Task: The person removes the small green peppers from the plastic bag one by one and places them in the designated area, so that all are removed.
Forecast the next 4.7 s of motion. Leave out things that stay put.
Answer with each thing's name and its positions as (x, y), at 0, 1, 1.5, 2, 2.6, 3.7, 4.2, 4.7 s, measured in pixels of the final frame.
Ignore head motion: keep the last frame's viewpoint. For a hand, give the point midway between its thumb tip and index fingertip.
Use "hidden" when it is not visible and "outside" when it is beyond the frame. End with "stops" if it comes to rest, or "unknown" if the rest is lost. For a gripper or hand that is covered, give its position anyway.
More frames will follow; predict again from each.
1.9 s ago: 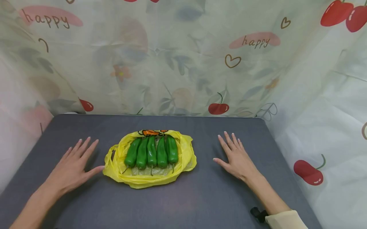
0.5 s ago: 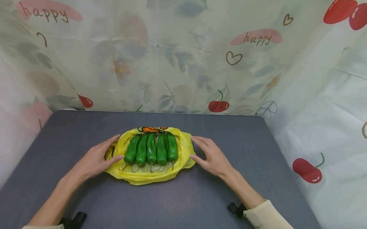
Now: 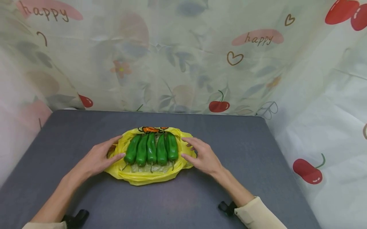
small green pepper: (171, 147) (171, 147) (172, 149) (171, 149) (172, 148) (177, 145) (188, 142) (198, 139)
right hand: (181, 146) (175, 147) (172, 149) (170, 149) (170, 148) (178, 149) (188, 146) (197, 143)

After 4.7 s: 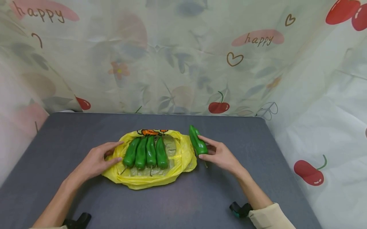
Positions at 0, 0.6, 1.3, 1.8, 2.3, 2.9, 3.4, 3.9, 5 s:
small green pepper: (198, 141) (204, 139) (206, 136) (206, 134) stops
right hand: (198, 145) (203, 143) (205, 139) (204, 136) (204, 135) (205, 135) (210, 134) (210, 134) (195, 138)

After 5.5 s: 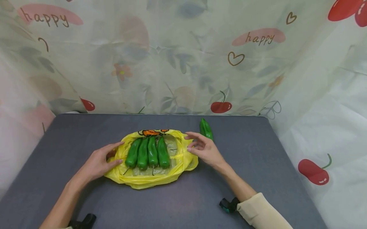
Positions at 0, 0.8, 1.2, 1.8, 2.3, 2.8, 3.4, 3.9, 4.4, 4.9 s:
small green pepper: (163, 153) (163, 153) (163, 153) (163, 153) (163, 153) (163, 152) (164, 152) (166, 150) (168, 149) (173, 147)
right hand: (187, 141) (173, 148) (169, 150) (165, 152) (162, 155) (161, 154) (165, 153) (167, 151) (171, 151) (176, 149)

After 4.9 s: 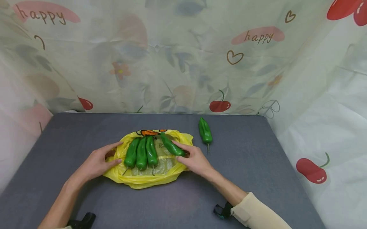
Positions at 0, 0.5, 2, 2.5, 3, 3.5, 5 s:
small green pepper: (171, 146) (180, 143) (207, 134) (215, 131) (218, 129) (220, 129) (214, 131)
right hand: (175, 148) (181, 146) (206, 137) (213, 134) (216, 132) (218, 131) (214, 133)

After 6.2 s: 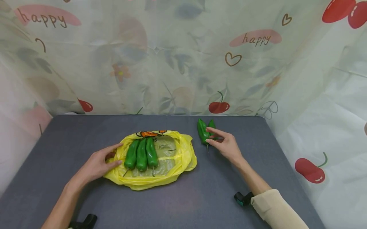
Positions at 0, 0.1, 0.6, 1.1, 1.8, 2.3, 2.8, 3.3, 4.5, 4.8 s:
right hand: (206, 133) (204, 134) (195, 136) (187, 140) (174, 145) (165, 148) (160, 150) (153, 153) stops

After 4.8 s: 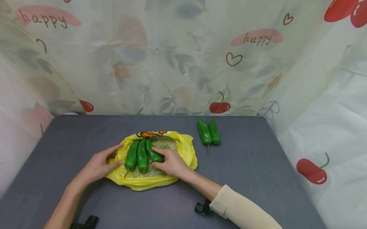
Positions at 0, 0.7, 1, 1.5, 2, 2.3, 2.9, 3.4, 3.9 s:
small green pepper: (153, 152) (155, 151) (157, 151) (161, 150) (167, 148) (171, 145) (183, 142) (191, 139) (202, 136)
right hand: (153, 154) (155, 154) (158, 154) (163, 153) (168, 151) (172, 148) (183, 145) (192, 142) (202, 139)

